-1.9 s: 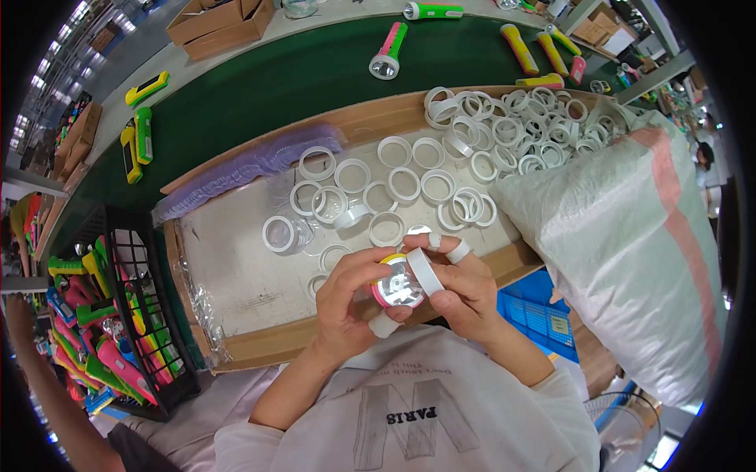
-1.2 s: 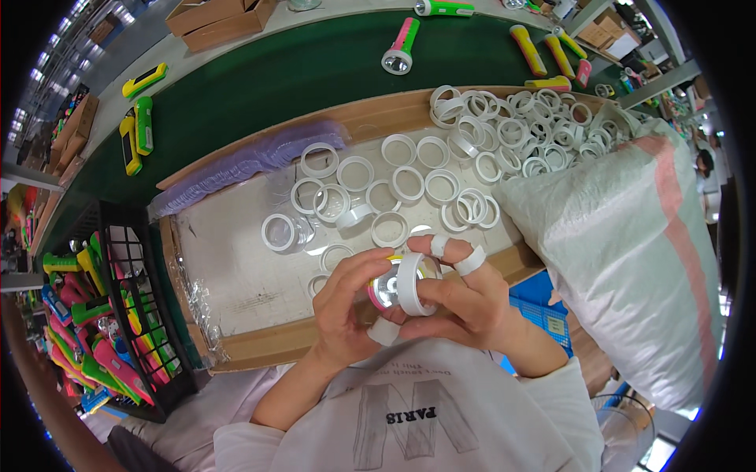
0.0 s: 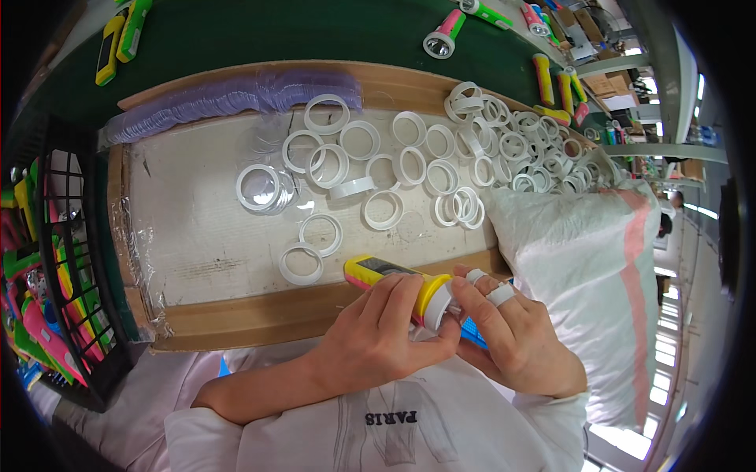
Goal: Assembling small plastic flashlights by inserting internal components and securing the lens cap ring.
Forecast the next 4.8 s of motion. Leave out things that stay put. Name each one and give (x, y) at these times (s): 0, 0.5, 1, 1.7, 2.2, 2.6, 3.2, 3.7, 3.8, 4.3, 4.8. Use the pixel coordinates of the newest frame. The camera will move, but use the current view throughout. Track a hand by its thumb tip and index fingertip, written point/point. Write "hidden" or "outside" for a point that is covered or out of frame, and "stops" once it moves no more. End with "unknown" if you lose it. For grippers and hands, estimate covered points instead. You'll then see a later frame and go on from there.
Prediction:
yellow and pink flashlight: (396, 284) (397, 280) (399, 278) (400, 280) (399, 283) (397, 283) (414, 279) (465, 412) (460, 384) (427, 238) (422, 276)
white lens cap ring: (442, 307) (444, 306) (446, 306) (450, 308) (451, 309) (444, 309) (453, 287) hidden hidden hidden (474, 257)
left hand: (430, 316)/(440, 317) (427, 322)/(441, 322) (434, 327)/(446, 320) (433, 322)/(451, 315) (425, 319)/(442, 322) (425, 322)/(444, 326) (418, 301)/(441, 251) (437, 427)/(453, 402) (423, 391)/(441, 357) (401, 250)/(434, 216) (435, 322)/(454, 274)
right hand: (453, 335)/(462, 281) (467, 327)/(448, 291) (468, 334)/(441, 303) (454, 329)/(453, 289) (452, 334)/(462, 278) (456, 334)/(464, 281) (444, 313)/(451, 261) (466, 453)/(460, 438) (477, 402)/(459, 389) (495, 224)/(466, 205) (460, 314)/(493, 248)

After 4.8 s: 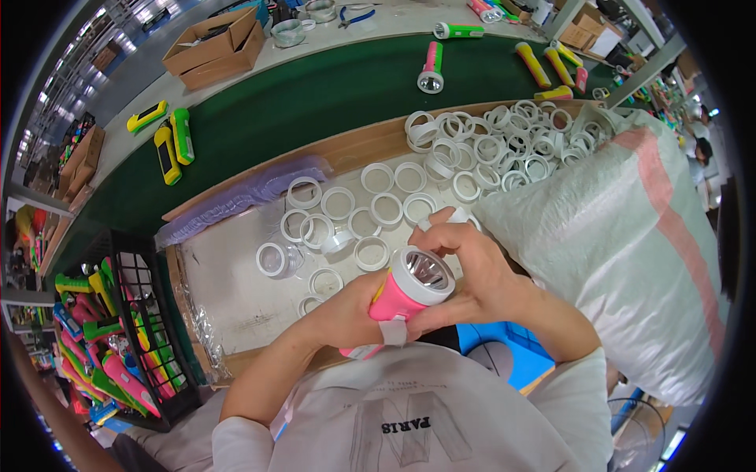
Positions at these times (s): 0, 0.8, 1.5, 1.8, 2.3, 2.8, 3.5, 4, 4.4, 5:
yellow and pink flashlight: (391, 302) (376, 296) (371, 299) (372, 301) (369, 311) (365, 309) (368, 311) (366, 318) stops
white lens cap ring: (423, 275) (414, 268) (398, 294) (396, 296) (398, 313) (393, 309) (400, 321) (404, 333) stops
left hand: (410, 340)/(428, 294) (403, 321)/(372, 264) (382, 325)/(385, 300) (386, 327)/(397, 302) (389, 330)/(412, 314) (395, 334)/(406, 321) (404, 340)/(411, 332) (404, 348)/(416, 340) (400, 350)/(415, 339) (400, 350)/(413, 330)
right hand: (406, 329)/(413, 264) (423, 296)/(402, 275) (401, 341)/(400, 295) (396, 336)/(405, 292) (408, 348)/(409, 289) (424, 340)/(389, 307) (431, 344)/(407, 307) (434, 352)/(429, 326) (433, 355)/(426, 313) (436, 348)/(431, 310)

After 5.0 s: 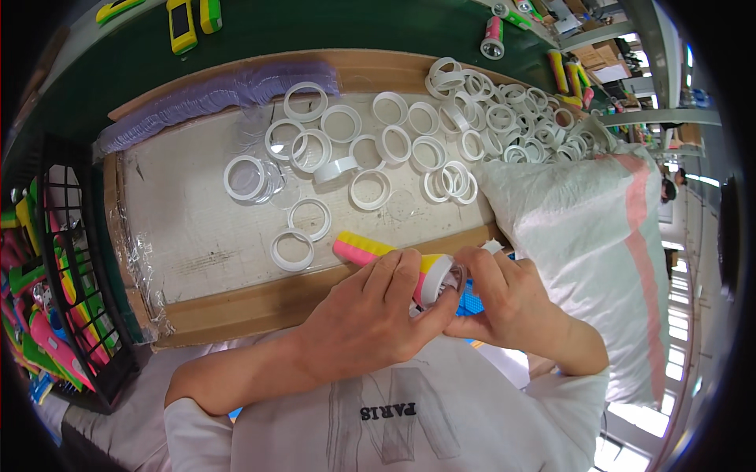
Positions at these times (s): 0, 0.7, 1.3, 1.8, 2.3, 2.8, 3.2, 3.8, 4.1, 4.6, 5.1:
yellow and pink flashlight: (386, 263) (415, 230) (372, 140) (394, 179) (413, 176) (335, 18) outside stops
white lens cap ring: (441, 282) (446, 193) (404, 105) (419, 122) (435, 140) (363, 12) outside stops
pink and green flashlight: hidden hidden hidden hidden hidden hidden hidden hidden hidden (19, 220) (387, 217)
clear plastic lens disc: hidden hidden hidden hidden hidden hidden hidden (419, 175) (404, 212) (363, 222) (487, 153)
left hand: (413, 305)/(438, 284) (427, 251)/(415, 207) (425, 167)/(404, 127) (396, 213)/(393, 160) (436, 210)/(426, 162) (340, 38)/outside (333, 111)/(355, 88) (386, 163)/(397, 148) (49, 156)/(45, 141) unknown
right hand: (450, 305)/(457, 263) (464, 184)/(452, 174) (479, 151)/(456, 143) (442, 130)/(432, 128) (498, 110)/(456, 110) (416, 166)/(430, 153) (413, 176)/(428, 170) (417, 193)/(424, 155) (410, 200)/(408, 198) (369, 230)/(365, 223) (506, 151)/(483, 139)

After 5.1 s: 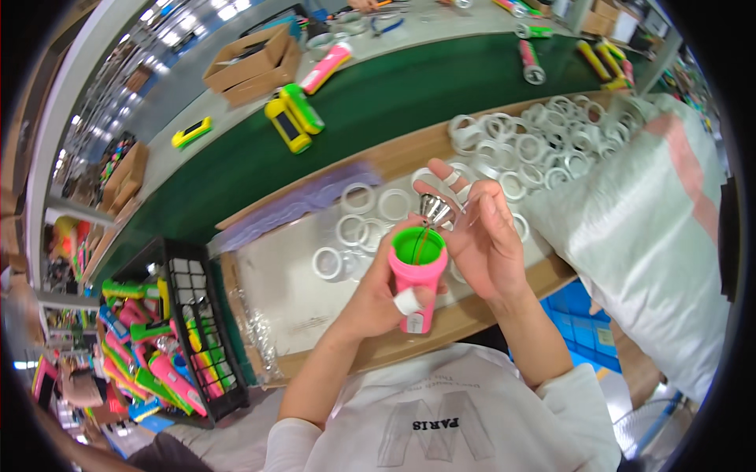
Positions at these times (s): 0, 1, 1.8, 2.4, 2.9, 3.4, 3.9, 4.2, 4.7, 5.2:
pink and green flashlight: (417, 277) (454, 296) (448, 292) (447, 289) (443, 288) (454, 299) (441, 297) (448, 295) stops
white lens cap ring: (501, 228) (501, 228) (501, 228) (486, 267) (457, 278) (460, 295) (476, 298) (493, 299) stops
clear plastic lens disc: (471, 210) (478, 296) (449, 296) (448, 292) (447, 291) (465, 299) hidden hidden hidden hidden
left hand: (432, 292)/(407, 216) (466, 325)/(453, 276) (464, 320)/(441, 272) (459, 318)/(437, 270) (459, 310)/(443, 263) (443, 317)/(443, 269) (462, 320)/(476, 312) (481, 326)/(489, 317) (479, 320)/(493, 303) (481, 319)/(490, 313)
right hand: (486, 203)/(467, 200) (485, 279)/(471, 271) (492, 266)/(503, 239) (486, 299)/(494, 287) (458, 312)/(466, 273) (477, 329)/(465, 286) (495, 326)/(467, 286) (505, 331)/(486, 291) (500, 324)/(493, 274) (510, 324)/(479, 290)

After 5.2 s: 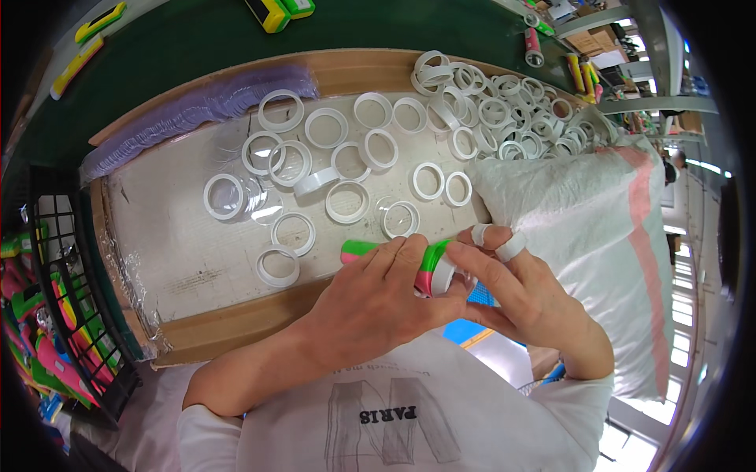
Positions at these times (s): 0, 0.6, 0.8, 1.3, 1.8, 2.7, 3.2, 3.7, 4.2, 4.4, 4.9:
pink and green flashlight: (393, 261) (391, 267) (390, 265) (395, 264) (395, 264) (411, 246) (358, 131) (245, 14) (264, 1) (337, 12) (337, 12)
white lens cap ring: (448, 273) (434, 285) (431, 283) (450, 280) (446, 280) (443, 189) (397, 83) outside (299, 2) (311, 4) (366, 15)
green and yellow flashlight: (266, 12) (266, 12) (266, 12) (266, 12) (266, 12) (266, 12) (266, 12) (266, 12) (266, 12) outside (457, 142)
left hand: (429, 293)/(446, 289) (417, 316)/(438, 304) (419, 315)/(432, 307) (427, 298)/(448, 295) (425, 303)/(447, 293) (430, 265)/(419, 216) (376, 153)/(358, 116) (313, 113)/(330, 90) (312, 52)/(328, 39) (339, 19)/(335, 6) (375, 212)/(363, 146)
right hand: (465, 303)/(446, 264) (456, 309)/(442, 263) (460, 310)/(436, 274) (451, 314)/(452, 274) (448, 311)/(452, 252) (438, 202)/(427, 175) (456, 142)/(438, 149) (396, 240)/(401, 227) (400, 246)/(397, 237) (401, 245)/(397, 231) (490, 57)/(449, 37)

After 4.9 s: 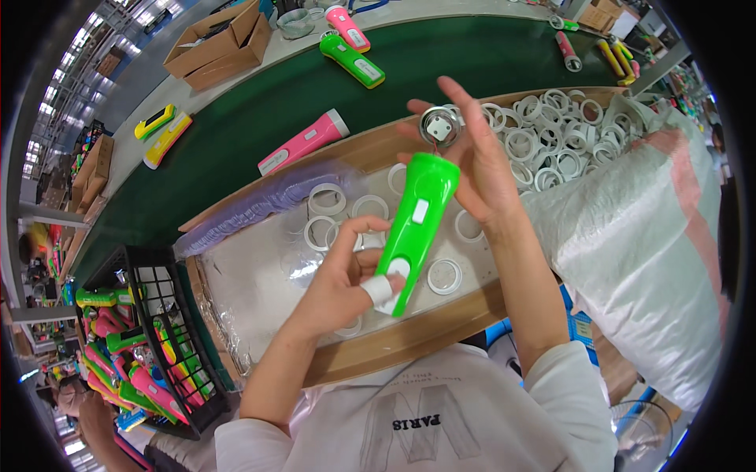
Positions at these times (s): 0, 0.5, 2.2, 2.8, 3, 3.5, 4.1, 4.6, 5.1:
green and yellow flashlight: (416, 230) (397, 306) (419, 319) (427, 321) (420, 320) (433, 320) (433, 322) (432, 320) (426, 315)
clear plastic lens disc: hidden hidden hidden hidden (443, 278) (437, 321) (441, 325) (445, 327) (436, 316)
left hand: (402, 276)/(387, 222) (420, 312)/(401, 255) (413, 333)/(406, 301) (427, 346)/(419, 305) (418, 344)/(407, 306) (419, 331)/(432, 300) (428, 335)/(429, 302) (426, 330)/(442, 310) (425, 331)/(416, 300)
right hand: (471, 110)/(440, 97) (408, 338)/(379, 313) (429, 347)/(428, 317) (435, 355)/(433, 325) (450, 322)/(456, 289) (446, 321)/(446, 298) (441, 318)/(439, 300) (446, 322)/(436, 297) (442, 337)/(434, 302)

